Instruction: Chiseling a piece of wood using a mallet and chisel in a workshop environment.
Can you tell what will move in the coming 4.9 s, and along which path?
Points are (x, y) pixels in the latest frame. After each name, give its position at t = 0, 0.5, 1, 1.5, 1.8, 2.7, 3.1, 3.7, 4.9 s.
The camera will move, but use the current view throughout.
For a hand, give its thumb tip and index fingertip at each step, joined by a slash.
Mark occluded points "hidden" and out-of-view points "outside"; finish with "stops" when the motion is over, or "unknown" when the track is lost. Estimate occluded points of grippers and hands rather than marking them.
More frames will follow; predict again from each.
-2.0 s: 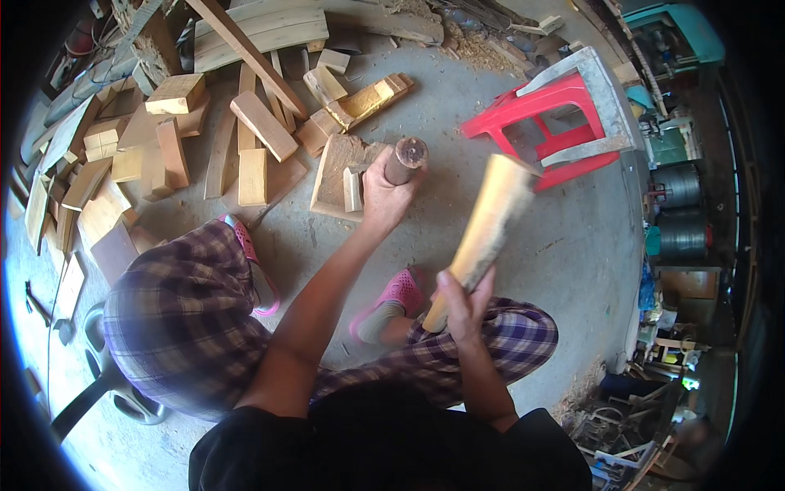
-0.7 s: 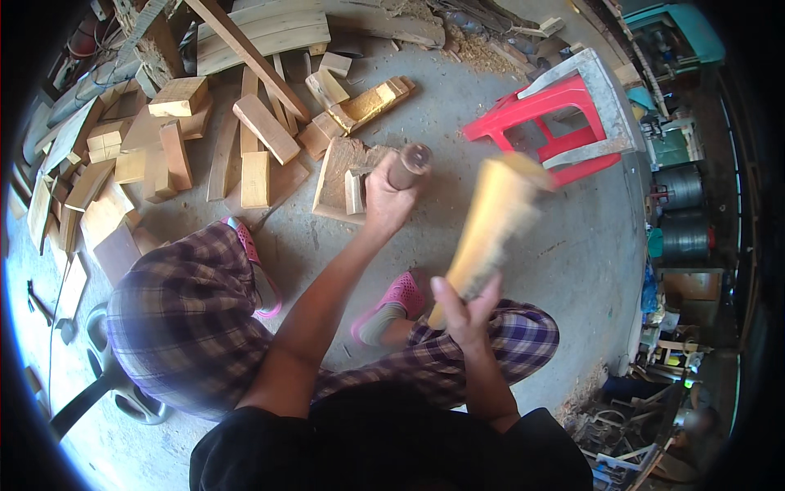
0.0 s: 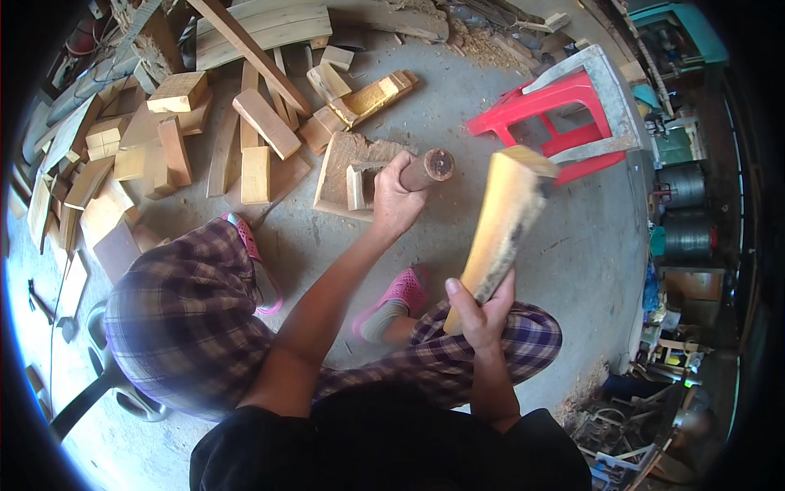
chisel with dark wooden handle: (415, 176) (414, 173) (388, 157) (372, 150) (374, 152) (370, 151) (376, 153) (399, 163) (408, 170)
yellow wooden club mallet: (500, 233) (518, 238) (466, 230) (415, 237) (420, 236) (369, 263) (434, 237) (462, 233) (450, 232)
left hand: (433, 180)/(422, 172) (434, 176)/(424, 167) (417, 161)/(406, 158) (404, 150)/(389, 159) (404, 150)/(391, 161) (402, 152)/(387, 162) (407, 157)/(395, 162) (423, 169)/(414, 163) (432, 173)/(422, 169)
right hand: (451, 281)/(480, 251) (451, 283)/(480, 255) (429, 281)/(454, 252) (402, 299)/(424, 265) (403, 295)/(426, 264) (377, 313)/(398, 281) (402, 298)/(426, 267) (428, 285)/(453, 255) (421, 285)/(446, 251)

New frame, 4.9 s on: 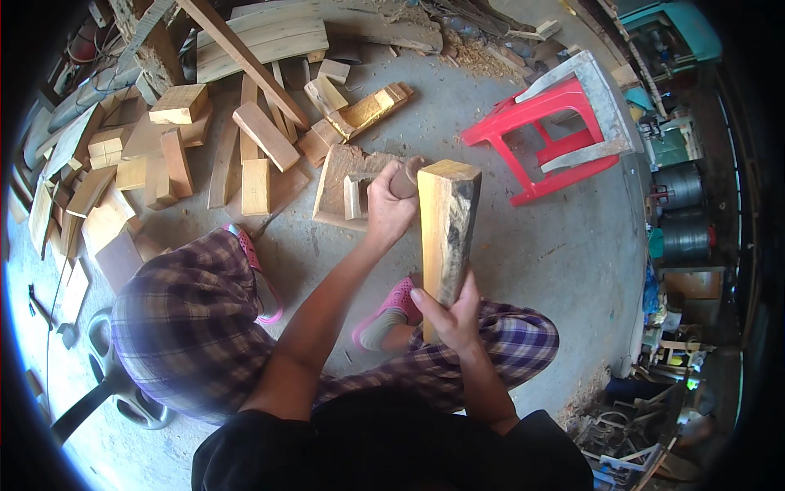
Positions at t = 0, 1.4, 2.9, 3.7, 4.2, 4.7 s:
chisel with dark wooden handle: (404, 180) (396, 173) (389, 165) (427, 198) (439, 212) (424, 200)
yellow wooden club mallet: (445, 239) (461, 248) (398, 254) (522, 250) (504, 248) (464, 245)
left hand: (427, 182)/(417, 179) (420, 176)/(411, 167) (406, 169)/(401, 167) (438, 202)/(431, 190) (444, 219)/(441, 201) (438, 204)/(431, 191)
right hand: (417, 291)/(441, 258) (439, 293)/(440, 266) (384, 319)/(404, 281) (441, 304)/(466, 266) (440, 297)/(467, 266) (430, 293)/(455, 264)

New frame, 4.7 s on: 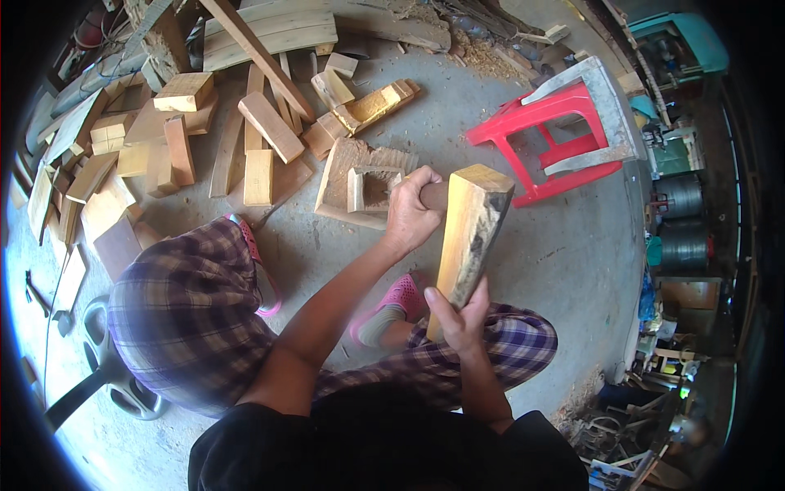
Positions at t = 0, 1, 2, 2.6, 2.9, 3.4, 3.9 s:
chisel with dark wooden handle: (429, 196) (405, 182) (402, 182) (402, 176) (407, 180) (360, 161) (342, 155)
yellow wooden club mallet: (469, 243) (443, 242) (447, 241) (465, 241) (465, 246) (413, 241) (395, 248)
left hand: (443, 201)/(437, 188) (430, 181)/(415, 178) (421, 185)/(412, 182) (423, 182)/(412, 177) (428, 184)/(414, 179) (391, 155)/(383, 169) (373, 149)/(365, 163)
right hand: (433, 290)/(458, 261) (412, 294)/(435, 267) (418, 290)/(444, 262) (424, 294)/(447, 262) (417, 298)/(441, 269) (394, 303)/(416, 270) (387, 307)/(406, 276)

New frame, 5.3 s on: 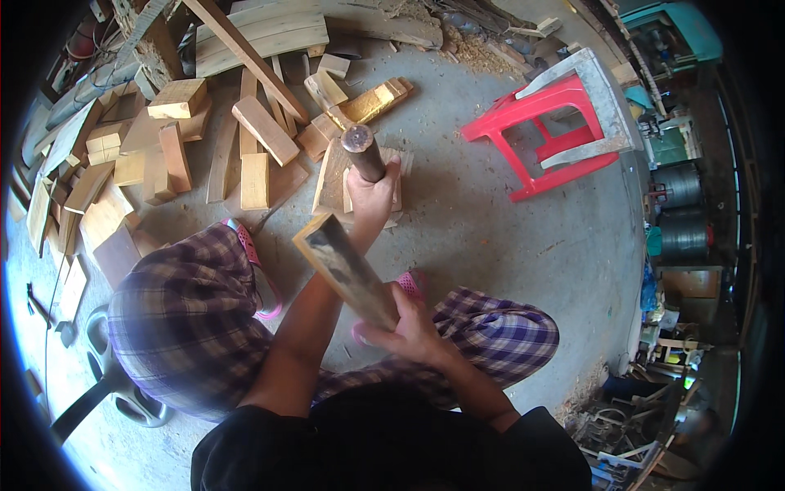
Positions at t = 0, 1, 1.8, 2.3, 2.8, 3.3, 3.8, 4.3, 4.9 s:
chisel with dark wooden handle: (367, 160) (366, 160) (378, 164) (391, 171) (404, 179) (414, 183) (417, 182) (407, 179) (405, 180)
yellow wooden club mallet: (348, 274) (357, 266) (389, 250) (419, 231) (450, 238) (483, 244) (482, 237) (450, 237) (442, 240)
left hand: (396, 159)/(387, 174) (395, 160)/(383, 173) (400, 165)/(394, 161) (428, 182)/(412, 179) (431, 180)/(416, 174) (434, 186)/(421, 179) (435, 190)/(424, 181) (429, 178)/(415, 172) (432, 177)/(412, 172)
right hand: (358, 330)/(380, 293) (362, 324)/(383, 285) (378, 311)/(398, 277) (404, 295)/(429, 263) (421, 289)/(443, 260) (436, 293)/(455, 258) (437, 284)/(451, 251) (420, 285)/(437, 252) (411, 293)/(429, 262)

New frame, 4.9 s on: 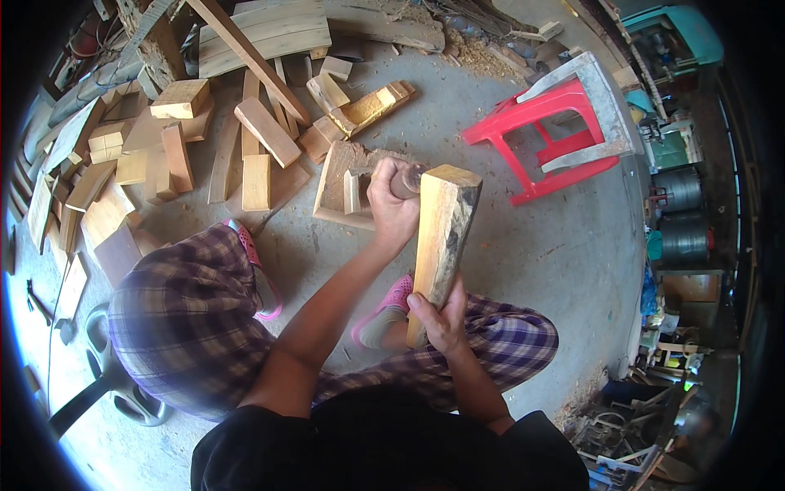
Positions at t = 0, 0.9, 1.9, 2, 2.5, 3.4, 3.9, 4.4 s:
chisel with dark wooden handle: (404, 183) (419, 194) (403, 182) (404, 180) (404, 181) (386, 163) (399, 173) (410, 183)
yellow wooden club mallet: (440, 243) (456, 240) (439, 243) (438, 243) (437, 244) (414, 244) (439, 242) (497, 243)
left hand: (431, 180)/(411, 176) (435, 193)/(422, 186) (432, 179)/(413, 179) (426, 181)/(414, 170) (431, 177)/(415, 176) (416, 171)/(403, 162) (424, 174)/(414, 169) (435, 180)/(421, 179)
right hand: (409, 296)/(428, 265) (420, 287)/(442, 257) (406, 294)/(429, 264) (406, 294)/(429, 263) (405, 295)/(426, 265) (396, 297)/(415, 270) (411, 290)/(431, 262) (447, 289)/(469, 259)

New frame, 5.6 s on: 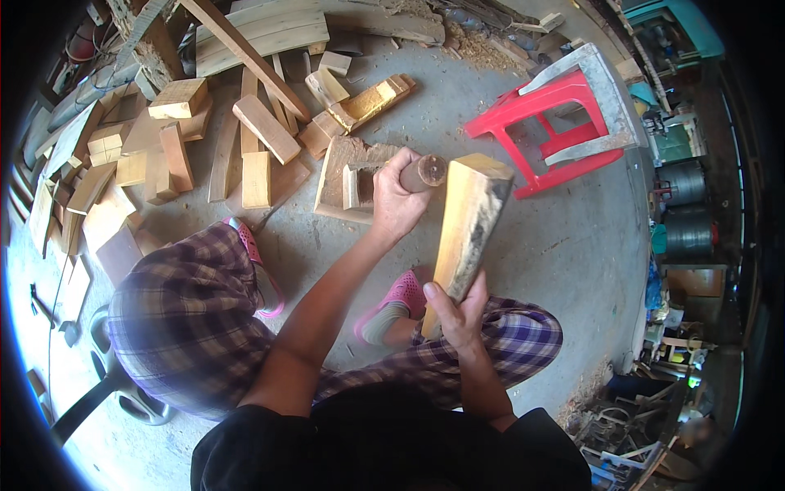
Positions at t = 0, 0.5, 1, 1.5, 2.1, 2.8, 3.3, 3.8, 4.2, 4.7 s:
chisel with dark wooden handle: (413, 177) (417, 183) (419, 185) (393, 159) (419, 190) (440, 191) (460, 195) (441, 207) (443, 215) (444, 214)
yellow wooden club mallet: (467, 236) (459, 233) (456, 236) (418, 241) (451, 247) (409, 241) (424, 242) (397, 247) (373, 256) (370, 259)
left hand: (436, 179)/(422, 173) (440, 184)/(426, 177) (441, 185)/(426, 178) (416, 164)/(406, 159) (439, 191)/(428, 185) (448, 189)/(433, 185) (440, 192)/(439, 182) (450, 207)/(440, 194) (445, 220)/(443, 203) (445, 218)/(443, 202)
right hand: (428, 285)/(449, 256) (422, 284)/(445, 257) (418, 285)/(443, 252) (394, 297)/(415, 265) (411, 300)/(436, 266) (395, 298)/(419, 266) (401, 300)/(424, 268) (385, 307)/(404, 273) (373, 314)/(395, 275) (371, 315)/(395, 275)

